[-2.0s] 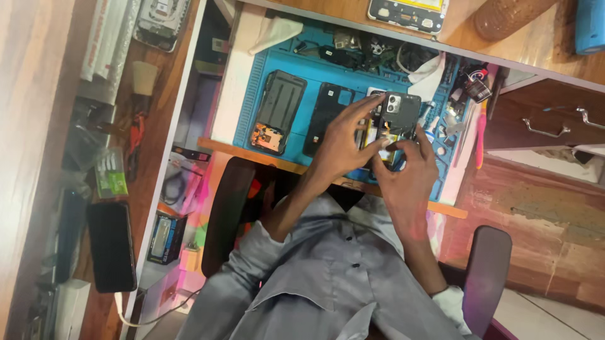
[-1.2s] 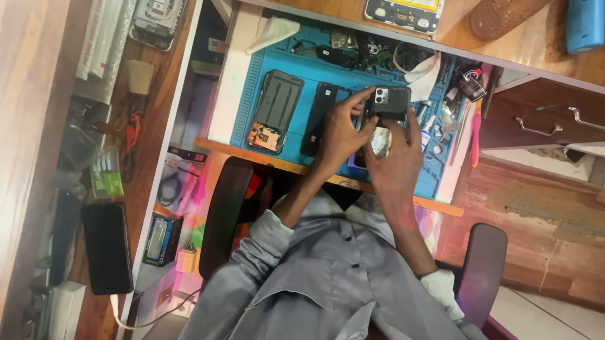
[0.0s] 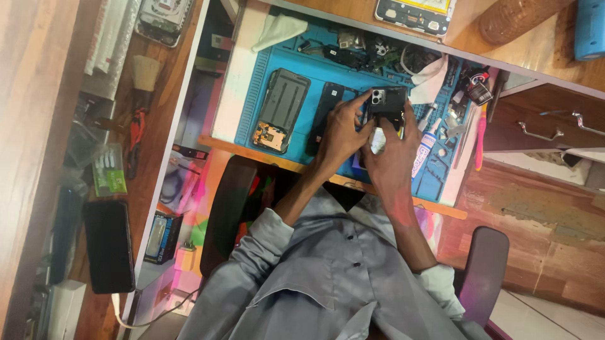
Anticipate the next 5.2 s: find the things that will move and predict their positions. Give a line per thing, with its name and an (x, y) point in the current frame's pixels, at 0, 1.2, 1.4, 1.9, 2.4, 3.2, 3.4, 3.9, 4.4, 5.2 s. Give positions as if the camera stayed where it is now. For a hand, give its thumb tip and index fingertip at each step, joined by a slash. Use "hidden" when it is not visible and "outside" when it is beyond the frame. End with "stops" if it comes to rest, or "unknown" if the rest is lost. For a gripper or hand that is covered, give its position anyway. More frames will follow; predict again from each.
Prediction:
left hand: (373, 125)/(371, 88) (373, 126)/(372, 91) (373, 127)/(372, 93) (373, 122)/(375, 96) (372, 123)/(373, 116) (369, 122)/(374, 116) (369, 124)/(372, 120) (367, 124)/(368, 115) stops
right hand: (368, 137)/(379, 115) (370, 141)/(379, 117) (371, 141)/(378, 116) (366, 147)/(377, 117) (368, 146)/(381, 116) (367, 142)/(377, 113) (366, 142)/(376, 112) (369, 148)/(374, 115) (366, 147)/(373, 115) (361, 148)/(369, 115)

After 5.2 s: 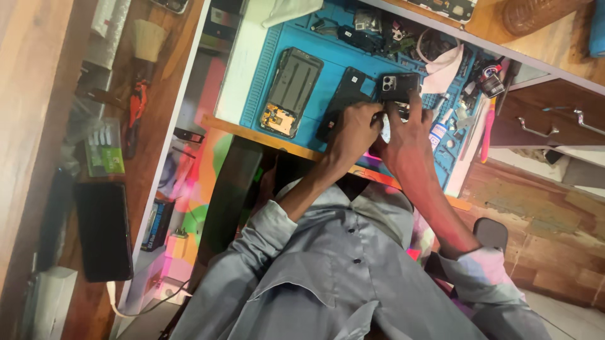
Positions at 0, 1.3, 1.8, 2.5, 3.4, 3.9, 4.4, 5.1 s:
right hand: (375, 140)/(386, 105) (377, 140)/(389, 106) (377, 140)/(387, 107) (384, 135)/(398, 103) (380, 141)/(393, 106) stops

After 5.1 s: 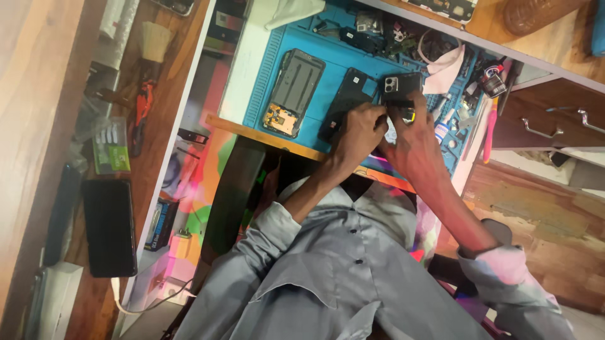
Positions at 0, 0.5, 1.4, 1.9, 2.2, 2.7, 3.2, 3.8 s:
opened black smartphone with yellow-edged battery: (394, 121) (396, 121) (397, 120) (398, 122) (396, 123) (397, 123) (412, 138) (376, 215)
black camera and motherboard cover: (402, 88) (404, 88) (405, 89) (406, 94) (404, 94) (402, 95) (426, 104) (386, 188)
flat white printed packet: hidden hidden (381, 112) (381, 112) (381, 112) (379, 115) (396, 129) (361, 204)
left hand: (384, 120)/(386, 113) (385, 116)/(386, 107) (386, 116)/(384, 106) (384, 122)/(383, 110) (386, 157)/(380, 119) (382, 161)/(382, 117) (373, 111)/(378, 96) (370, 173)/(373, 177)
right hand: (383, 138)/(389, 105) (388, 136)/(401, 106) (415, 121)/(422, 100) (416, 127)/(424, 107) (431, 117)/(432, 95) (415, 95)/(422, 107) (444, 110)/(436, 99) (417, 177)/(395, 182)

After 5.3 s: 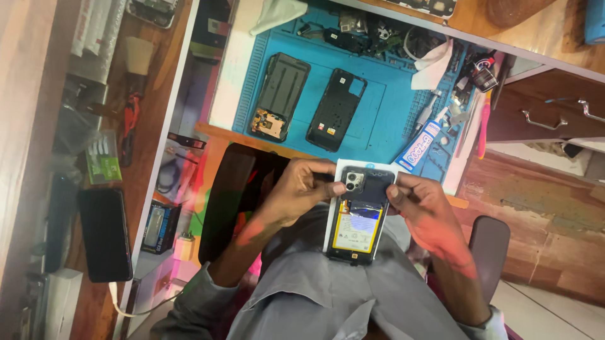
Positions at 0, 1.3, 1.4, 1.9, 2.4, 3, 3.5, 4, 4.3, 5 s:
opened black smartphone with yellow-edged battery: (360, 216) (386, 173) (390, 191) (370, 218) (364, 221) (360, 223) (355, 217) (357, 209) (365, 190) (370, 184)
black camera and motherboard cover: (367, 184) (348, 175) (352, 208) (353, 249) (352, 252) (349, 255) (347, 251) (350, 245) (359, 224) (365, 223)
flat white printed packet: (342, 208) (381, 156) (382, 177) (349, 201) (341, 209) (337, 212) (331, 208) (334, 200) (343, 186) (346, 176)
left hand: (345, 187)/(351, 179) (298, 168)/(336, 152) (310, 144)/(350, 169) (357, 189)/(354, 183) (357, 182)/(360, 184) (356, 185)/(361, 185) (340, 186)/(347, 177) (340, 186)/(347, 157) (355, 173)/(358, 151) (350, 146)/(361, 148)
right hand: (389, 189)/(373, 181) (445, 156)/(421, 152) (444, 153)/(423, 153) (416, 177)/(395, 178) (407, 191)/(388, 185) (379, 188)/(373, 184) (389, 187)/(381, 186) (383, 194)/(369, 173) (384, 171)/(370, 154) (401, 151)/(392, 161)

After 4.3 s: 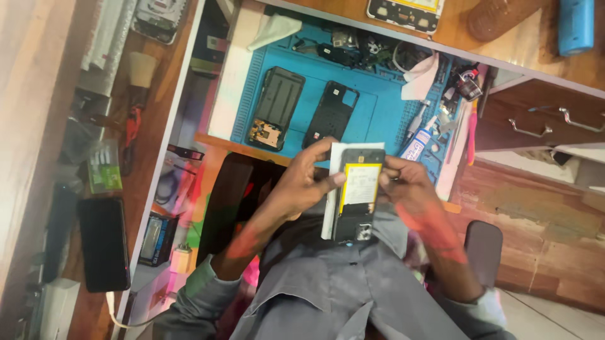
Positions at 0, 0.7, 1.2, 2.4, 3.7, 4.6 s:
opened black smartphone with yellow-edged battery: (358, 195) (362, 188) (344, 176) (331, 163) (373, 225) (353, 162)
black camera and motherboard cover: (354, 228) (359, 226) (339, 214) hidden hidden hidden
flat white printed packet: (337, 191) (338, 182) (339, 119) (351, 156) (371, 192) (374, 144)
left hand: (347, 178)/(350, 156) (342, 152)/(353, 153) (320, 136)/(334, 129) (311, 130)/(346, 126) (347, 192)/(334, 180) (371, 168)/(347, 128)
right hand: (376, 175)/(362, 159) (391, 155)/(383, 166) (364, 181)/(355, 155) (364, 195)/(365, 159) (403, 227)/(398, 192) (387, 160)/(381, 149)

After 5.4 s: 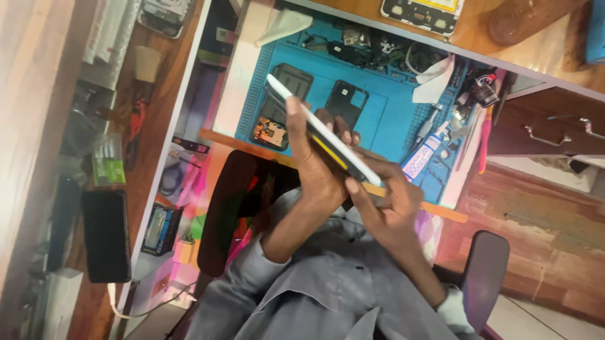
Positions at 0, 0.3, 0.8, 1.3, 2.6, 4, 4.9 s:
opened black smartphone with yellow-edged battery: (330, 154) (302, 146) (303, 157) (309, 147) (322, 134) (340, 137) (329, 151)
black camera and motherboard cover: hidden hidden hidden hidden (297, 111) (326, 98) (319, 110)
flat white printed packet: (323, 131) (334, 131) (312, 144) (315, 136) (345, 139) (365, 135) (348, 156)
left hand: (289, 108)/(312, 109) (257, 121)/(314, 80) (236, 161)/(281, 85) (270, 129)/(292, 101) (325, 147)/(310, 102) (347, 117)/(322, 95) (333, 143)/(336, 95)
right hand: (354, 181)/(362, 161) (382, 174)/(385, 151) (354, 191)/(358, 161) (350, 178)/(364, 148) (356, 166)/(363, 150) (365, 168)/(359, 151) (494, 81)/(501, 72)

